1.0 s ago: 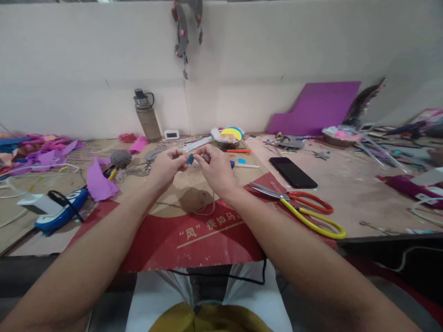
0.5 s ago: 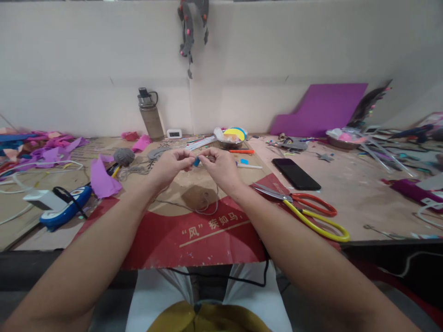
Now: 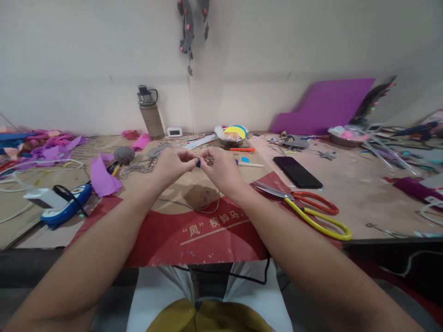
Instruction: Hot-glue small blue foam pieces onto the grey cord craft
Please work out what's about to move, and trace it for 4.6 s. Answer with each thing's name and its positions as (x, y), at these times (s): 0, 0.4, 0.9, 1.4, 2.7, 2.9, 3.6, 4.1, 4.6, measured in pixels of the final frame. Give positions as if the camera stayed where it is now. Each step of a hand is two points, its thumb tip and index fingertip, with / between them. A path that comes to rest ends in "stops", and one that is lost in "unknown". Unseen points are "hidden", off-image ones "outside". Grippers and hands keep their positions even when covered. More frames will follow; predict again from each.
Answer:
small blue foam piece: (198, 163) (195, 160) (189, 153) (189, 153) (182, 155) (180, 155) (183, 155) stops
grey cord: (209, 208) (207, 208) (206, 206) (204, 200) (198, 196) stops
blue hot glue gun: (237, 162) (237, 162) (237, 162) (237, 162) (222, 162) (223, 160) (209, 150) stops
left hand: (198, 161)/(198, 162) (191, 158)/(193, 159) (188, 151)/(187, 152) (189, 150)/(186, 151) (182, 153)/(180, 155) (181, 152)/(179, 155) (182, 154)/(181, 154) stops
right hand: (202, 159)/(201, 159) (201, 159)/(201, 154) (197, 161)/(195, 166) (203, 161)/(198, 165) (221, 170)/(224, 172) (224, 161)/(226, 164) (208, 166)/(206, 155) stops

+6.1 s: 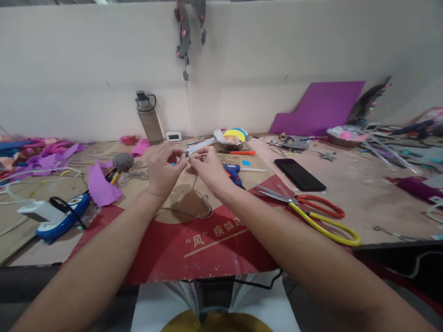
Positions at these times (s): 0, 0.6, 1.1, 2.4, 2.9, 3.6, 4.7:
small blue foam piece: (188, 155) (188, 154) (188, 155) (195, 163) (192, 162) (193, 161) (175, 150)
grey cord: (202, 203) (206, 206) (206, 208) (206, 209) (206, 210) (207, 210) (161, 197)
left hand: (183, 157)/(185, 157) (185, 153)/(185, 155) (186, 155)/(186, 154) (194, 161)/(196, 160) (189, 162)/(190, 163) (194, 159)/(192, 161) (174, 147)/(174, 149)
right hand: (188, 158)/(197, 152) (191, 155)/(194, 162) (192, 153)/(194, 164) (199, 157)/(197, 160) (197, 160)/(197, 159) (197, 157)/(198, 158) (190, 172)/(188, 179)

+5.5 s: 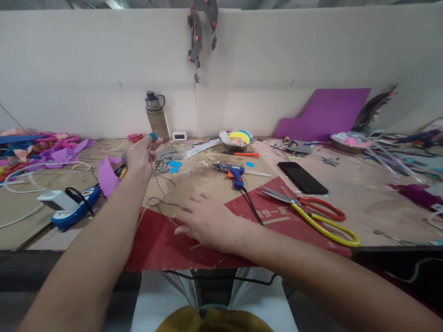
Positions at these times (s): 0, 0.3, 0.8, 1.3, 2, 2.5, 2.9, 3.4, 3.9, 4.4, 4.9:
small blue foam piece: (172, 141) (167, 138) (175, 141) (181, 148) (188, 151) stops
grey cord: (175, 204) (177, 209) (178, 209) (179, 213) stops
blue hot glue gun: (235, 172) (235, 172) (238, 158) (211, 147) (211, 150) (214, 149) stops
right hand: (176, 229)/(182, 221) (236, 161)/(240, 165) (237, 170)/(237, 170) (207, 160)/(204, 152) (210, 163)/(207, 152) (211, 163)/(209, 149) stops

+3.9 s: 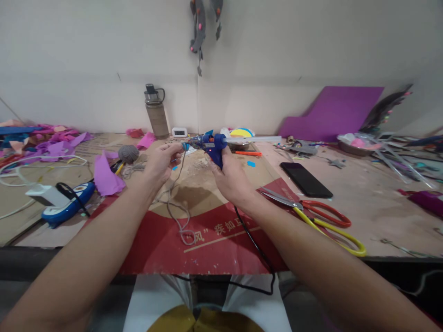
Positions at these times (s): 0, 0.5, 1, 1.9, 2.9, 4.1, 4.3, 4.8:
small blue foam piece: (186, 147) (185, 145) (185, 146) (186, 146) (189, 147) (195, 151) (196, 152) (200, 153)
blue hot glue gun: (215, 146) (215, 145) (215, 146) (215, 146) hidden (239, 168) stops
left hand: (184, 146)/(180, 148) (183, 145)/(179, 147) (183, 145)/(179, 148) (183, 146)/(179, 148) (186, 148)/(186, 148) (193, 149)/(190, 150) (194, 150)/(191, 151) (198, 151)/(196, 152)
right hand: (211, 162)/(210, 145) (212, 161)/(210, 144) (212, 161)/(210, 147) (211, 162)/(210, 146) (215, 157)/(219, 153) (201, 148)/(203, 157) (202, 148)/(204, 156) (204, 147)/(204, 154)

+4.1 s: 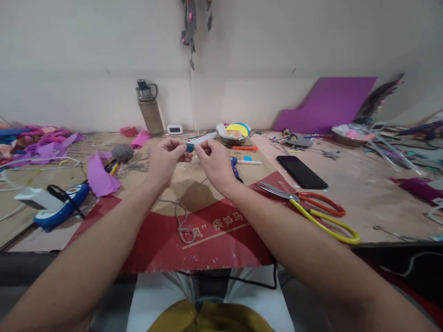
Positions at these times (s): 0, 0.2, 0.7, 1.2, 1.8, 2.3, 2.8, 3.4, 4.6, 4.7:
small blue foam piece: (190, 148) (191, 149) (195, 150) (197, 154) (196, 158) (193, 159) (196, 162) (197, 167) (190, 156) (191, 156)
left hand: (188, 146)/(185, 146) (189, 147)/(186, 147) (193, 148)/(191, 149) (197, 151)/(197, 152) (195, 156)/(198, 155) (193, 156)/(193, 158) (196, 158)/(195, 162) (197, 166)/(198, 164) (191, 153)/(189, 154) (191, 153)/(188, 154)
right hand: (196, 144)/(199, 153) (196, 144)/(200, 153) (199, 144)/(199, 150) (203, 147)/(202, 154) (199, 151)/(200, 156) (199, 146)/(196, 159) (198, 156)/(199, 159) (200, 161)/(199, 164) (194, 157)/(197, 166) (195, 156)/(197, 164)

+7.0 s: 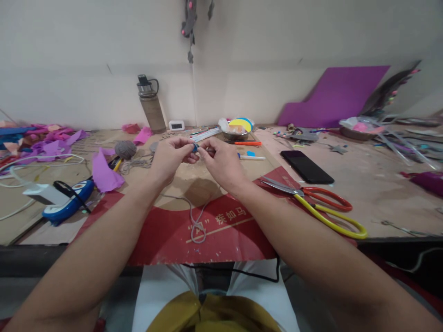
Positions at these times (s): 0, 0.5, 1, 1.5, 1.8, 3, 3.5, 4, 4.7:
small blue foam piece: (195, 148) (197, 148) (198, 147) (197, 148) (197, 148) (198, 150) (199, 148) (197, 151) (198, 157)
left hand: (197, 146)/(196, 145) (197, 150)/(198, 145) (199, 142)/(197, 147) (196, 141)/(194, 146) (197, 142)/(195, 147) (199, 147)/(197, 148) (199, 147)/(198, 147) (200, 148)/(197, 150) (202, 156)/(200, 159)
right hand: (200, 149)/(201, 153) (202, 147)/(202, 153) (203, 146)/(203, 153) (202, 148)/(203, 154) (203, 149)/(203, 154) (203, 148)/(203, 152) (204, 150)/(204, 152) (204, 142)/(204, 144) (204, 150)/(202, 153)

